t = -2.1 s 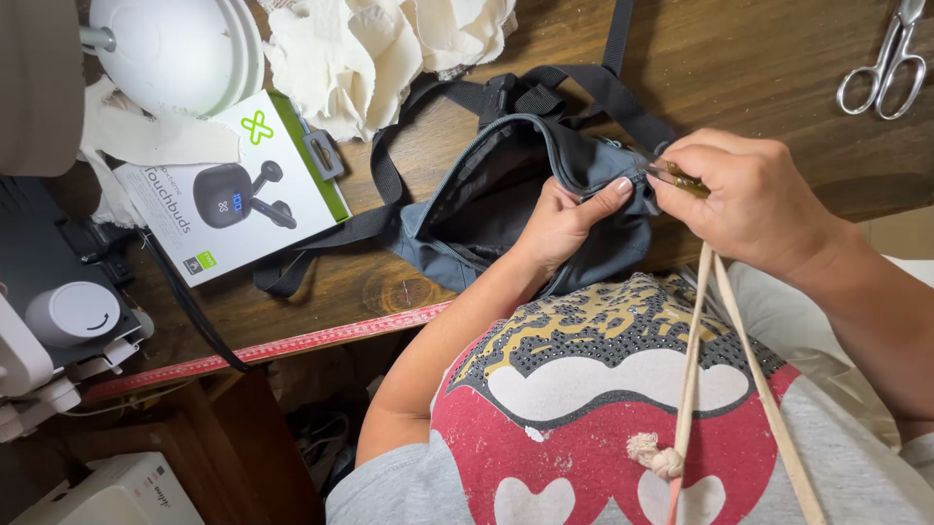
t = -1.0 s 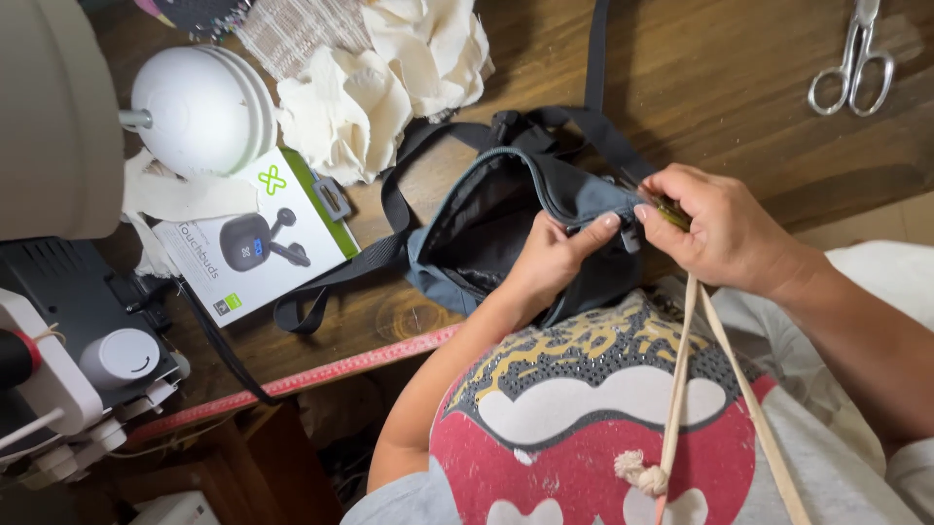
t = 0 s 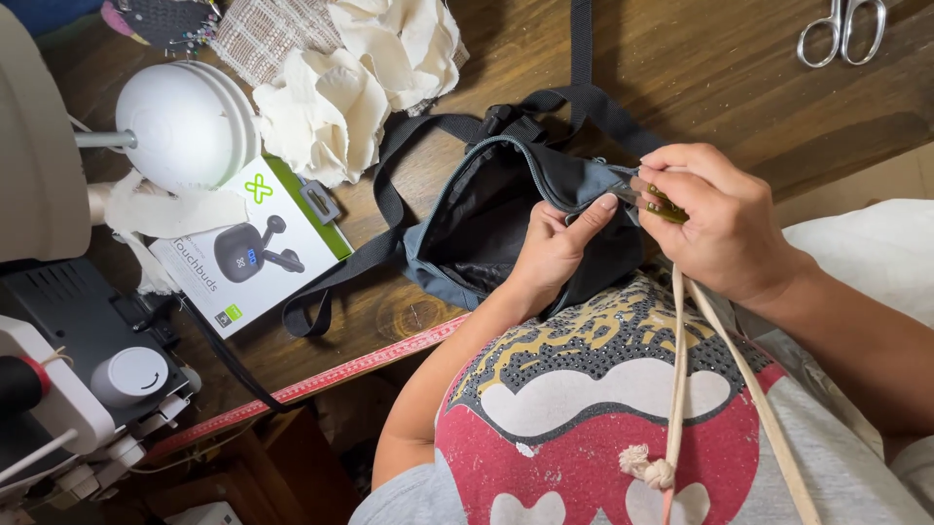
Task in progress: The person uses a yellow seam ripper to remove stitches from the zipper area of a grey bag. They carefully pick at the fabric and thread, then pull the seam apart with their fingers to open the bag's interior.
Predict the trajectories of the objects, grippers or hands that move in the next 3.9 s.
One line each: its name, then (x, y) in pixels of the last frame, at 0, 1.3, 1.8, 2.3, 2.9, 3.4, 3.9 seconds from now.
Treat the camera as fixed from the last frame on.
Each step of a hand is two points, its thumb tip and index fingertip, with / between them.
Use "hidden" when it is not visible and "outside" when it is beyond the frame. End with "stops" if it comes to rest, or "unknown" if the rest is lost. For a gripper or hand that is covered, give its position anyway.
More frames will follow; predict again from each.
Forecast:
grey waist bag with black straps: (522, 222) (534, 223) (528, 227) (525, 221) (528, 221) (585, 225) (534, 205)
yellow thread snips (seam ripper): (664, 204) (654, 213) (662, 212) (656, 214) (655, 221) (730, 114) (583, 196)
left hand: (616, 201)/(575, 239) (628, 194)/(620, 190) (623, 197)/(626, 199) (611, 184)/(583, 221) (618, 183)/(622, 191) (534, 333)/(539, 333) (549, 114)/(558, 91)
right hand: (647, 190)/(645, 176) (637, 202)/(657, 213) (647, 203)/(677, 229) (634, 216)/(649, 229) (636, 219)/(651, 224) (685, 118)/(680, 97) (576, 144)/(552, 168)

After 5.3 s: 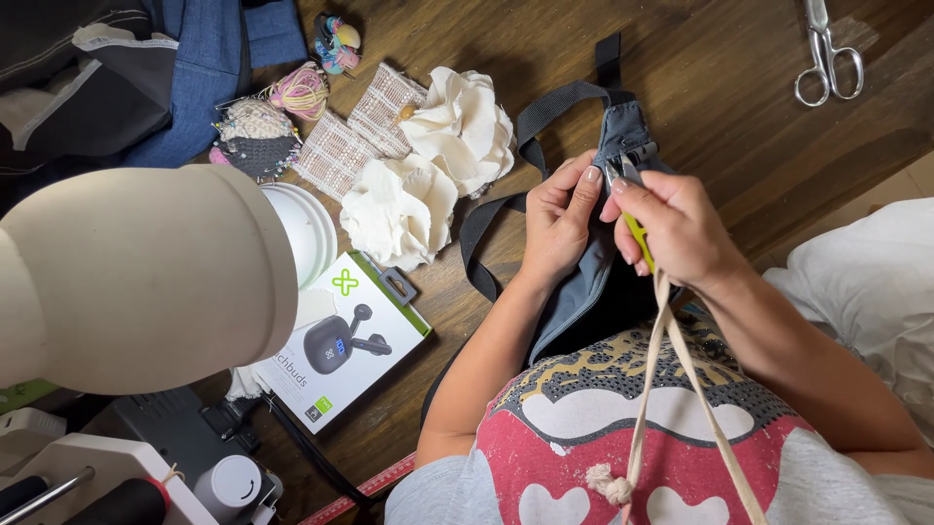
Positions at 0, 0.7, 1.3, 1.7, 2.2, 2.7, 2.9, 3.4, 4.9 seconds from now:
yellow thread snips (seam ripper): (635, 222) (639, 221) (648, 218) (653, 218) (648, 216) (650, 217) (649, 218) (640, 200) (639, 201)
left hand: (596, 167)/(609, 150) (601, 174)/(609, 152) (608, 175)/(616, 154) (612, 179)/(622, 161) (608, 181)/(620, 160) (611, 181)/(620, 159) (607, 182)/(613, 156) (603, 181)/(609, 157) (598, 181)/(605, 158)
right hand: (617, 180)/(609, 218) (619, 184)/(615, 221) (622, 182)/(622, 225) (630, 186)/(629, 224) (629, 176)/(627, 216) (628, 177)/(628, 215) (626, 199)/(628, 222) (626, 187)/(619, 215) (625, 189)/(614, 222)

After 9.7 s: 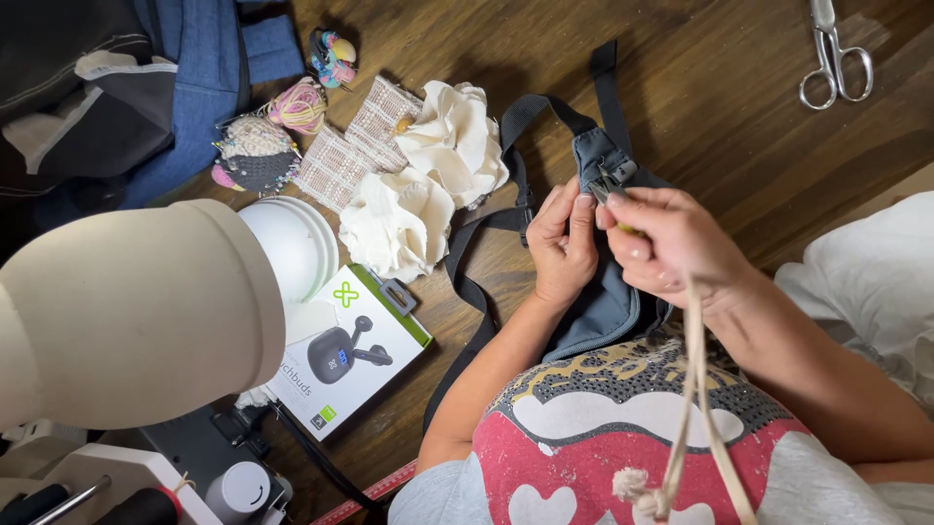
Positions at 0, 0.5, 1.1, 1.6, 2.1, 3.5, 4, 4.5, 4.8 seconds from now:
yellow thread snips (seam ripper): (626, 219) (618, 203) (615, 197) (627, 201) (612, 198) (668, 287) stops
left hand: (586, 195)/(592, 170) (583, 192)/(590, 169) (585, 192)/(590, 170) (590, 194)/(592, 169) (586, 195)/(594, 176) (588, 173)/(589, 153) (575, 145)/(583, 179) (580, 153)/(595, 163) (643, 229)/(568, 140)
right hand: (610, 197)/(605, 224) (607, 197)/(603, 243) (617, 196)/(635, 216) (615, 183)/(622, 215) (618, 207)/(640, 214) (614, 176)/(614, 178) (631, 155)/(631, 147) (606, 197)/(599, 194) (625, 163)/(634, 158)

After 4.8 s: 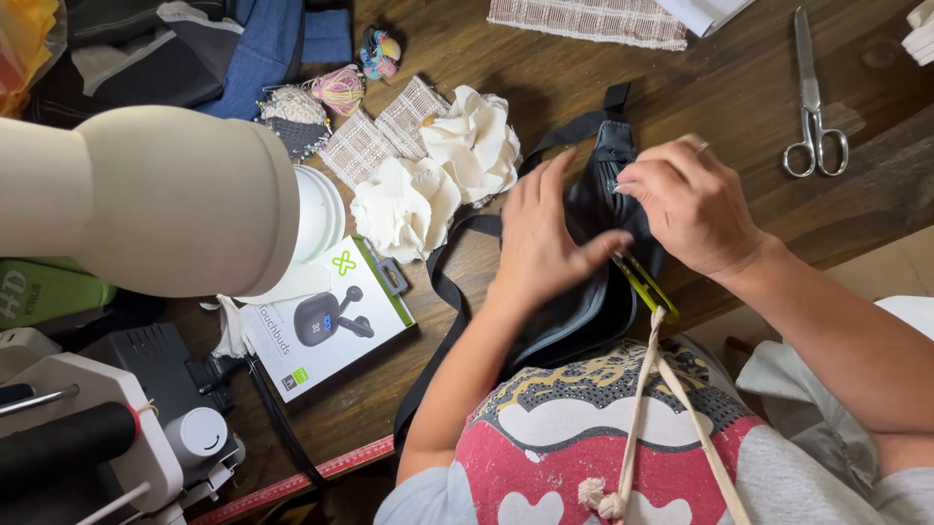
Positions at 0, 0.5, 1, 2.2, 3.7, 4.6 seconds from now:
grey waist bag with black straps: (590, 255) (600, 265) (595, 263) (589, 277) (582, 285) (591, 298)
left hand: (626, 238)/(574, 148) (627, 222)/(593, 232) (589, 184)/(576, 192) (605, 180)/(589, 217) (588, 221)/(598, 209) (604, 259)/(610, 246)
right hand: (620, 177)/(628, 175) (611, 184)/(622, 192) (619, 180)/(625, 190) (628, 217)/(622, 216) (621, 230)/(625, 214) (623, 255)/(633, 241)

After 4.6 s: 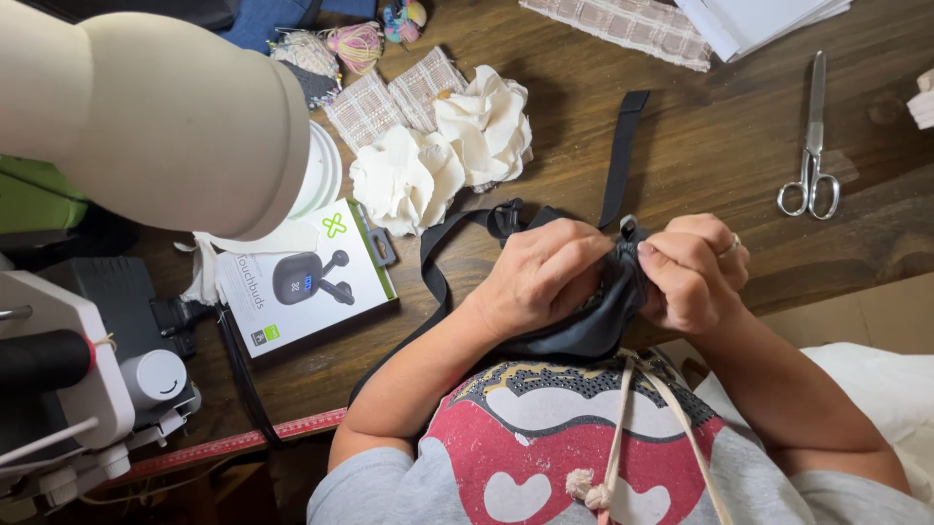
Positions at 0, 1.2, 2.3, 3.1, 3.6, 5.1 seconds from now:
grey waist bag with black straps: (587, 298) (578, 291) (560, 273) (579, 268) (569, 283) (532, 279)
left hand: (606, 261)/(613, 249) (604, 238)/(602, 217) (590, 184)/(589, 164) (585, 176)/(589, 211) (589, 255)/(566, 255) (542, 246)/(539, 242)
right hand: (626, 260)/(638, 248) (607, 239)/(613, 228) (617, 237)/(616, 190) (626, 202)/(604, 205) (619, 221)/(597, 230) (563, 194)/(575, 188)

